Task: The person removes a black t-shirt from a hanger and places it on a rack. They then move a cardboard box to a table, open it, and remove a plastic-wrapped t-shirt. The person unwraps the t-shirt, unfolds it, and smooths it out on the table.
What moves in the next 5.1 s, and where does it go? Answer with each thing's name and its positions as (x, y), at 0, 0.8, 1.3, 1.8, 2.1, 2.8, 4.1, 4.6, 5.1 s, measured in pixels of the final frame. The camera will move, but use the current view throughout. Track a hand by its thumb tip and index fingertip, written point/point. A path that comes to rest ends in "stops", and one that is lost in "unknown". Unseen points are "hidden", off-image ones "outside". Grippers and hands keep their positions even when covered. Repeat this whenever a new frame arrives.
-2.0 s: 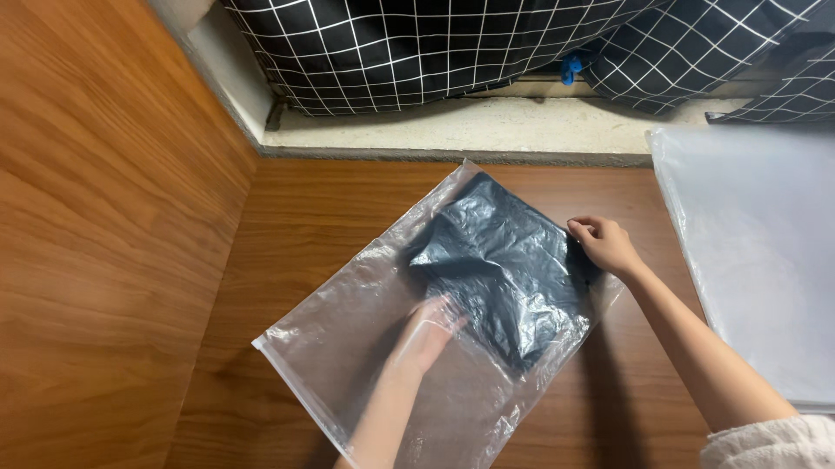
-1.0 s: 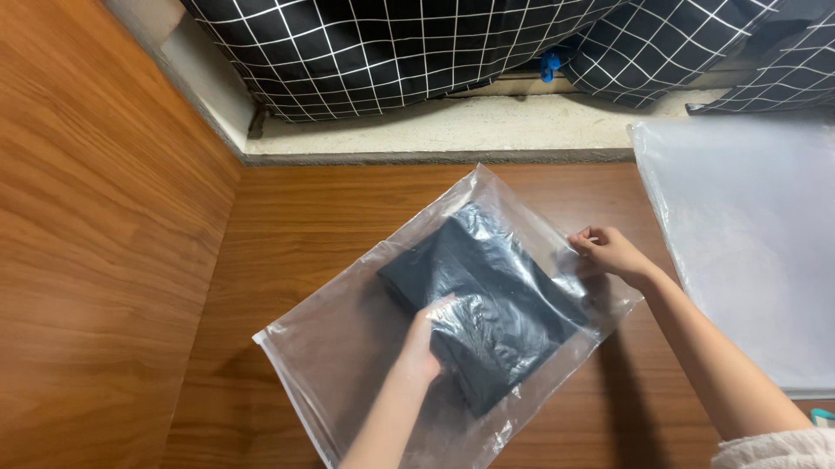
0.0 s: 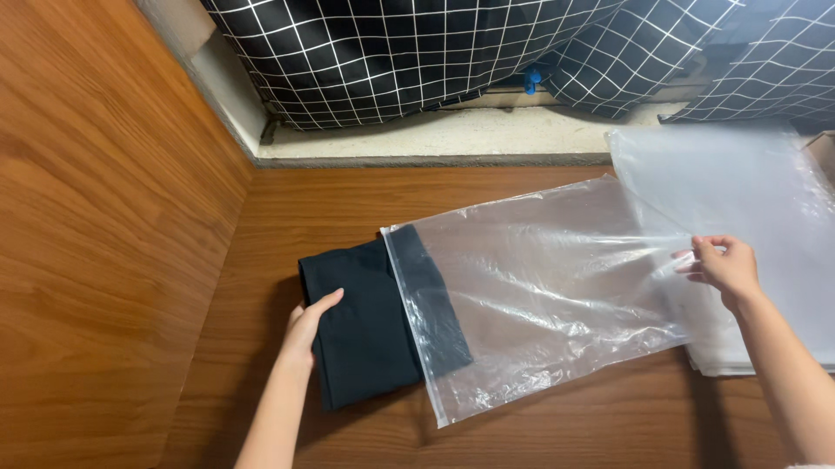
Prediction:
black printed t-shirt: (382, 317) (308, 316) stops
clear plastic zip bag: (541, 297) (540, 281) (529, 215) (539, 232) (542, 236) (536, 246) stops
left hand: (343, 293)/(340, 291) (360, 289)/(337, 249) (480, 307)/(468, 267) (523, 323)/(517, 308) (439, 313)/(432, 292) (454, 342)/(451, 354) (450, 344)/(442, 363) stops
right hand: (696, 237)/(697, 245) (717, 191)/(704, 184) (670, 137)/(684, 100) (554, 280)/(552, 262) (541, 316)/(545, 290) (517, 346)/(505, 357) (459, 349)/(458, 356) (508, 344)/(507, 354) (588, 346)/(584, 353)

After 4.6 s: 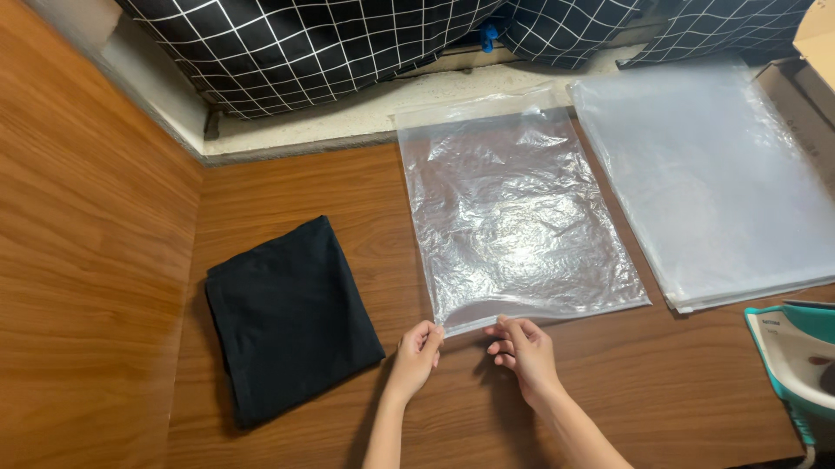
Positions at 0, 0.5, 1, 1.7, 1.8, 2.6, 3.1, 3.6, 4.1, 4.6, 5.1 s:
clear plastic zip bag: (511, 215) (515, 213) (519, 210) (533, 244) (528, 243) (520, 240) (530, 272) (528, 265) (519, 262) (515, 229) (512, 230)
left hand: (441, 327)/(436, 347) (436, 328)/(433, 344) (424, 323)/(427, 337) (451, 299)/(444, 290) (485, 289)/(471, 267) (461, 279)/(450, 250) (451, 292)/(449, 283) (511, 252)/(507, 229) (458, 238)/(446, 214) (494, 168)/(492, 143) (484, 170)/(474, 152)
right hand: (499, 318)/(500, 327) (575, 306)/(572, 313) (644, 301)/(635, 303) (633, 274)/(628, 281) (584, 264)/(576, 253) (594, 260)/(589, 233) (607, 258)/(600, 245) (507, 244)/(499, 223) (571, 221)/(569, 200) (511, 152)/(503, 129) (504, 164)/(502, 144)

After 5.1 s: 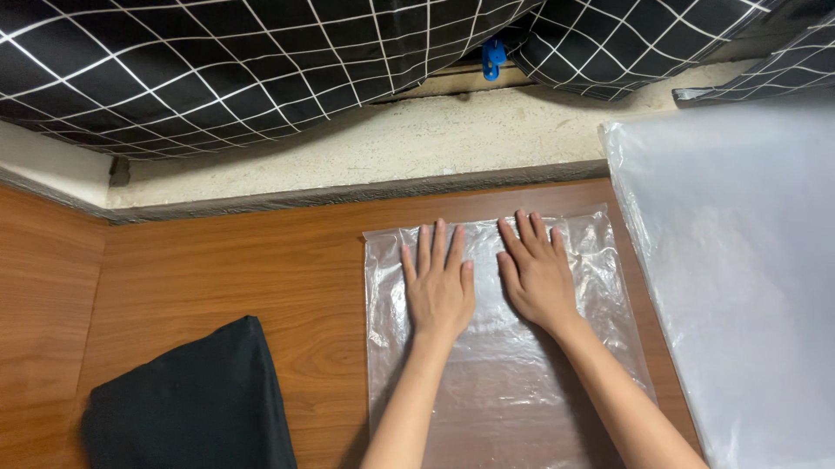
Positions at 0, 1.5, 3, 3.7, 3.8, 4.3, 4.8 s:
clear plastic zip bag: (502, 354) (511, 406) (519, 444) (589, 424) (628, 415) (747, 315) (790, 304)
left hand: (471, 261)/(461, 229) (413, 396)/(406, 354) (384, 450)/(381, 430) (441, 390)/(438, 343) (479, 374)/(476, 324) (624, 301)/(595, 265) (631, 318)/(618, 288)
right hand: (500, 254)/(500, 221) (600, 378)/(600, 338) (666, 435)/(655, 417) (753, 362)/(748, 339) (804, 346)/(800, 325) outside (792, 286)/(816, 278)

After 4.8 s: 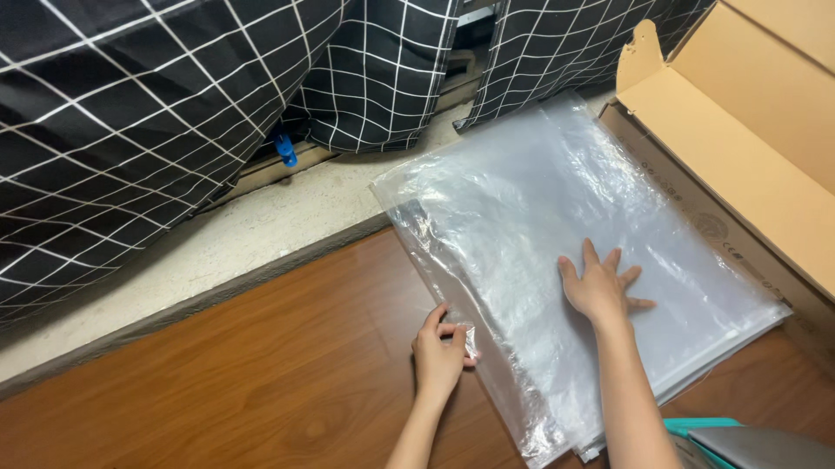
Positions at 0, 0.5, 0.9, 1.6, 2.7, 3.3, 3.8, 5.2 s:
clear plastic zip bag: (568, 271) (583, 262) (581, 258) (578, 263) (575, 242) (563, 235) (569, 245) (576, 261)
left hand: (461, 327)/(450, 303) (500, 319)/(473, 284) (520, 339)/(507, 303) (517, 342)/(502, 306) (508, 328)/(492, 289) stops
right hand: (565, 256)/(588, 241) (616, 243)/(628, 229) (558, 299)/(564, 271) (641, 251)/(673, 234) (444, 205)/(436, 183) (543, 125)/(554, 109) (498, 179)/(543, 161) (521, 270)/(534, 245)

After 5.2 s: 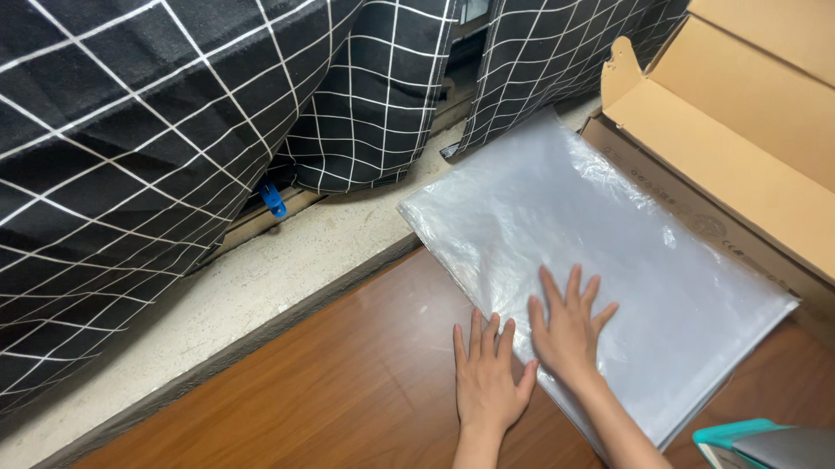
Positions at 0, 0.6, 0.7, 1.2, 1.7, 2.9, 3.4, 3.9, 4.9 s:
left hand: (536, 360)/(511, 320) (536, 362)/(511, 324) (536, 362)/(512, 323) (483, 389)/(477, 357) outside outside outside outside outside
right hand: (534, 297)/(542, 268) (673, 279)/(700, 268) (673, 278)/(701, 268) (558, 327)/(560, 299) (494, 436)/(480, 401) outside/(498, 445) outside/(473, 448) outside outside

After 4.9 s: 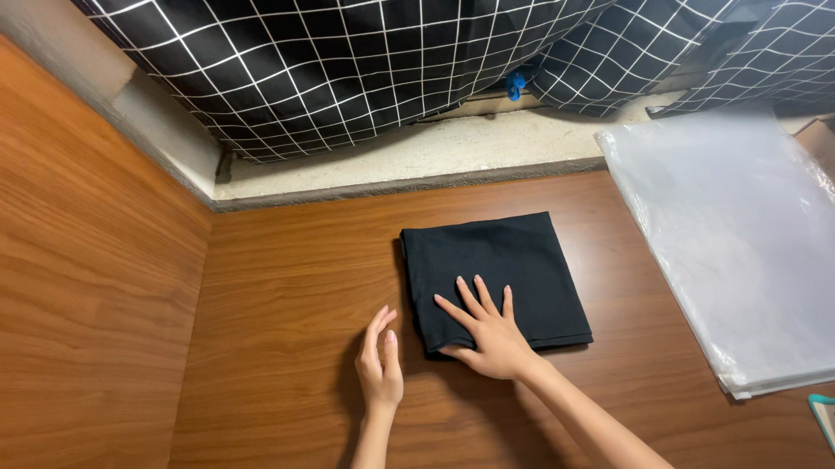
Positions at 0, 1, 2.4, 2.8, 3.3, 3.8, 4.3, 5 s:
black printed t-shirt: (493, 283) (472, 319) (469, 343) (481, 356) (519, 428) (493, 338) (496, 365) outside
left hand: (387, 334)/(386, 309) (434, 350)/(423, 315) (325, 381)/(302, 405) (338, 392)/(325, 389) (301, 373)/(307, 378) (370, 272)/(370, 258) (431, 340)/(424, 306) outside/(437, 427)
right hand: (443, 350)/(437, 298) (622, 291)/(600, 274) (612, 319)/(605, 325) (616, 329)/(612, 333) (693, 293)/(694, 316) (604, 231)/(587, 232) (544, 311)/(537, 282) (585, 436)/(575, 399)

